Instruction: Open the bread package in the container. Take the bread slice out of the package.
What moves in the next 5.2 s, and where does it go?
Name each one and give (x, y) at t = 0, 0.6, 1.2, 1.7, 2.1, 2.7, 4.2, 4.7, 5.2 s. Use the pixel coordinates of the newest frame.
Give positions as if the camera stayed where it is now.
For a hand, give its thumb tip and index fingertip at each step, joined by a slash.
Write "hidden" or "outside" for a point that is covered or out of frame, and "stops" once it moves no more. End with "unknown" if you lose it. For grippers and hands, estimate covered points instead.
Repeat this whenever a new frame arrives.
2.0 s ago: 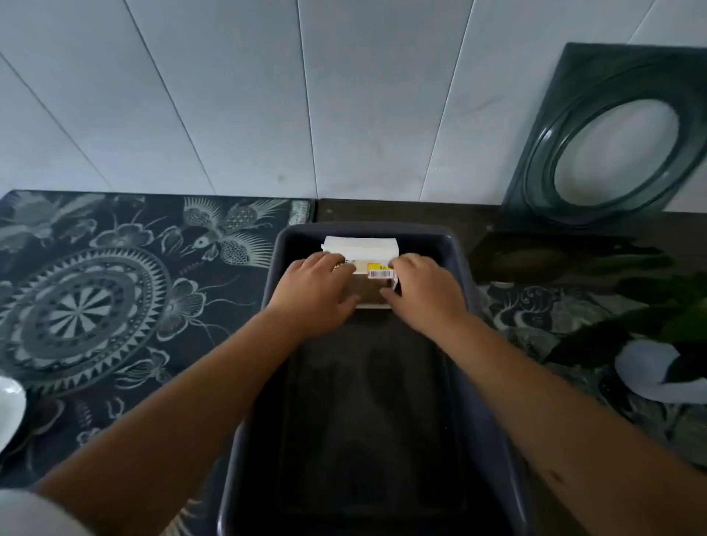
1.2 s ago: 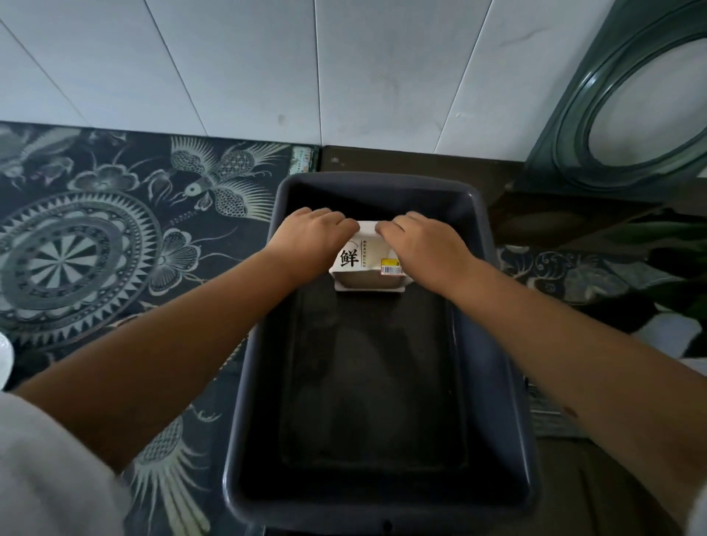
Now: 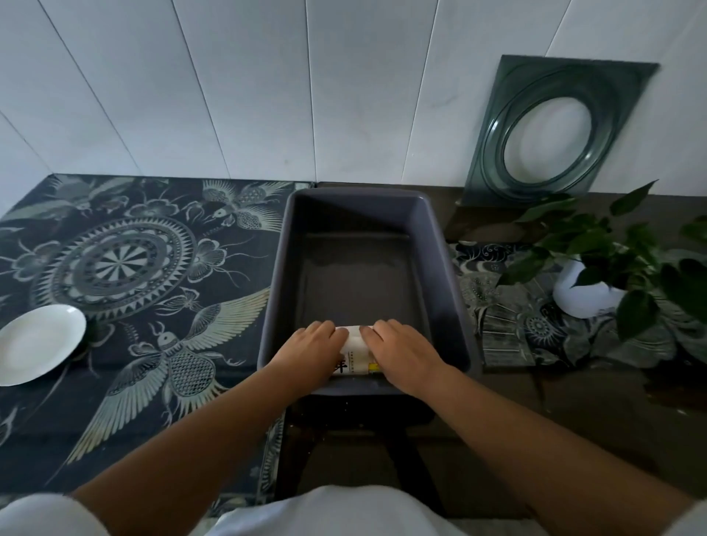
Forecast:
white bread bag: (356, 354) (361, 351) (361, 351) (361, 351) (362, 348) (359, 349) (358, 328) (366, 318) (361, 317)
left hand: (338, 360)/(342, 336) (335, 336)/(340, 333) (350, 346)/(349, 338) (348, 336)/(346, 339) (356, 355)/(346, 344) (343, 338)/(339, 343) (352, 380)/(366, 366) (351, 346)/(355, 314) (322, 334)/(325, 305)
right hand: (377, 369)/(365, 327) (374, 331)/(371, 330) (362, 354)/(378, 335) (367, 346)/(383, 350) (363, 366)/(384, 343) (370, 345)/(391, 358) (366, 292)/(370, 297) (363, 277)/(359, 269) (407, 327)/(401, 306)

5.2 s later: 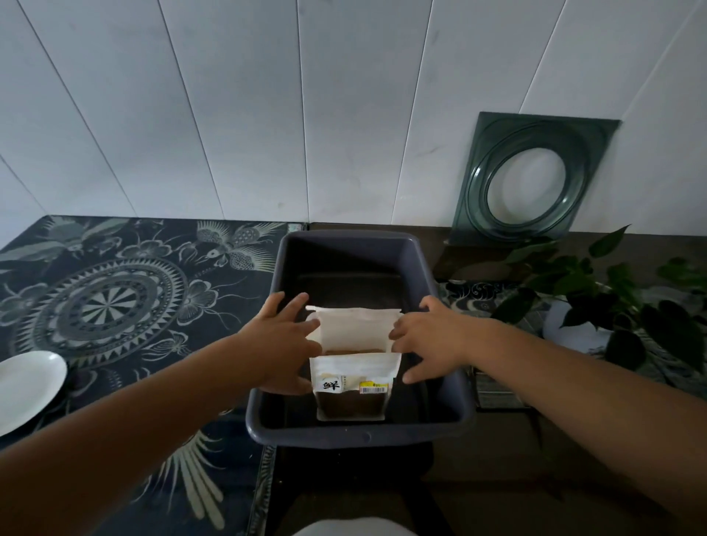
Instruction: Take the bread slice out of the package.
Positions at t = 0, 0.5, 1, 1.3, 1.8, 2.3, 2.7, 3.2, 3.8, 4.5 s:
white bread bag: (353, 365) (352, 364) (351, 365) (355, 371) (365, 348) (377, 356) (376, 357) (356, 394) (308, 356) (308, 356)
stack of brown bread slices: (353, 355) (353, 355) (353, 355) (353, 355) hidden hidden hidden (339, 348) (375, 311) (365, 339)
left hand: (313, 383)/(317, 351) (316, 393)/(323, 358) (315, 385)/(326, 361) (318, 373)/(333, 353) (305, 377)/(316, 373) (327, 382)/(333, 372) (339, 364)/(340, 320) (353, 377)/(332, 296) (368, 317)/(357, 275) (352, 307)/(359, 316)
right hand: (400, 375)/(393, 351) (394, 389)/(389, 360) (375, 370)/(374, 360) (342, 339)/(339, 338) (337, 375)/(337, 366) (321, 371)/(326, 365) (330, 366)/(327, 355) (344, 350)/(332, 326) (357, 310)/(351, 273) (382, 318)/(384, 308)

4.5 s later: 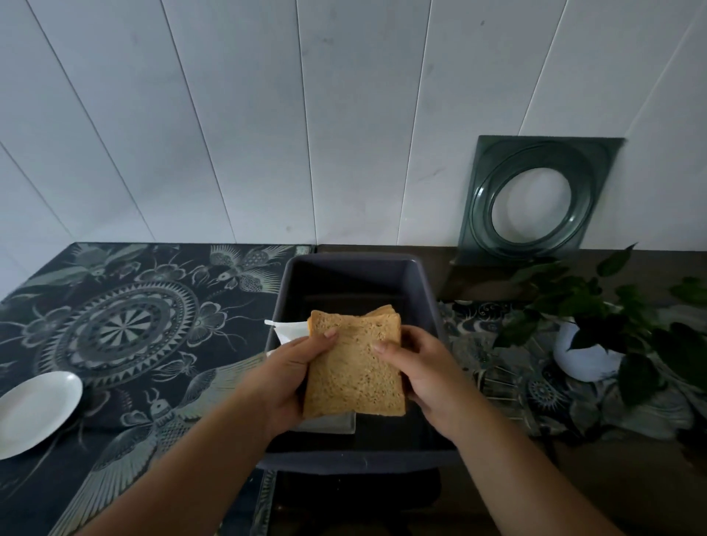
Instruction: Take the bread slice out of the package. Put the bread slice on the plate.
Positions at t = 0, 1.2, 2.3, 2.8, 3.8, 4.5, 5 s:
stack of brown bread slices: (355, 362) outside hidden outside outside outside (5, 406)
right hand: (370, 342)/(374, 332) outside outside outside outside outside (6, 411)/(29, 392)

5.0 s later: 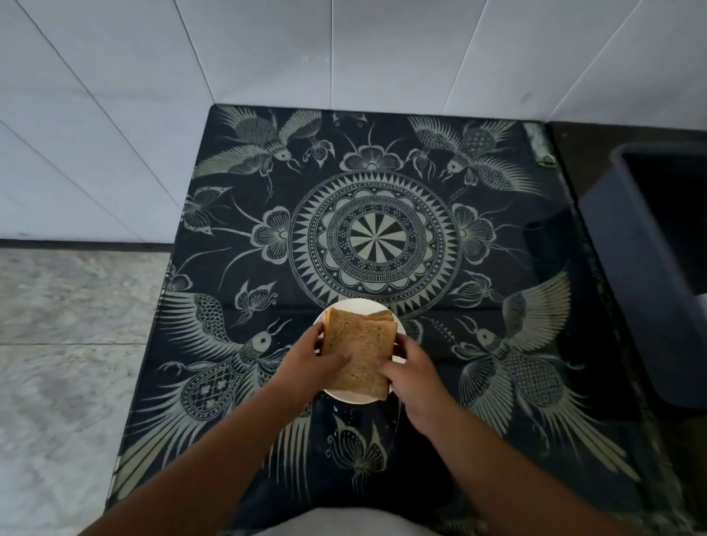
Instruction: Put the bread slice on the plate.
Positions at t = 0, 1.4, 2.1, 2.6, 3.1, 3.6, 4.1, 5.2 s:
stack of brown bread slices: (358, 351) (359, 332) (359, 336) (358, 343) (358, 345) stops
left hand: (348, 353)/(332, 322) (355, 356)/(333, 320) (356, 368)/(333, 338) (349, 382)/(336, 345) (351, 389)/(337, 355) (344, 385)/(318, 347) (337, 374)/(343, 346) (340, 378)/(324, 337)
right hand: (372, 359)/(378, 335) (367, 351)/(380, 327) (367, 366)/(388, 335) (366, 375)/(384, 344) (367, 380)/(385, 351) (370, 381)/(379, 357) (365, 360)/(368, 339) (375, 365)/(399, 337)

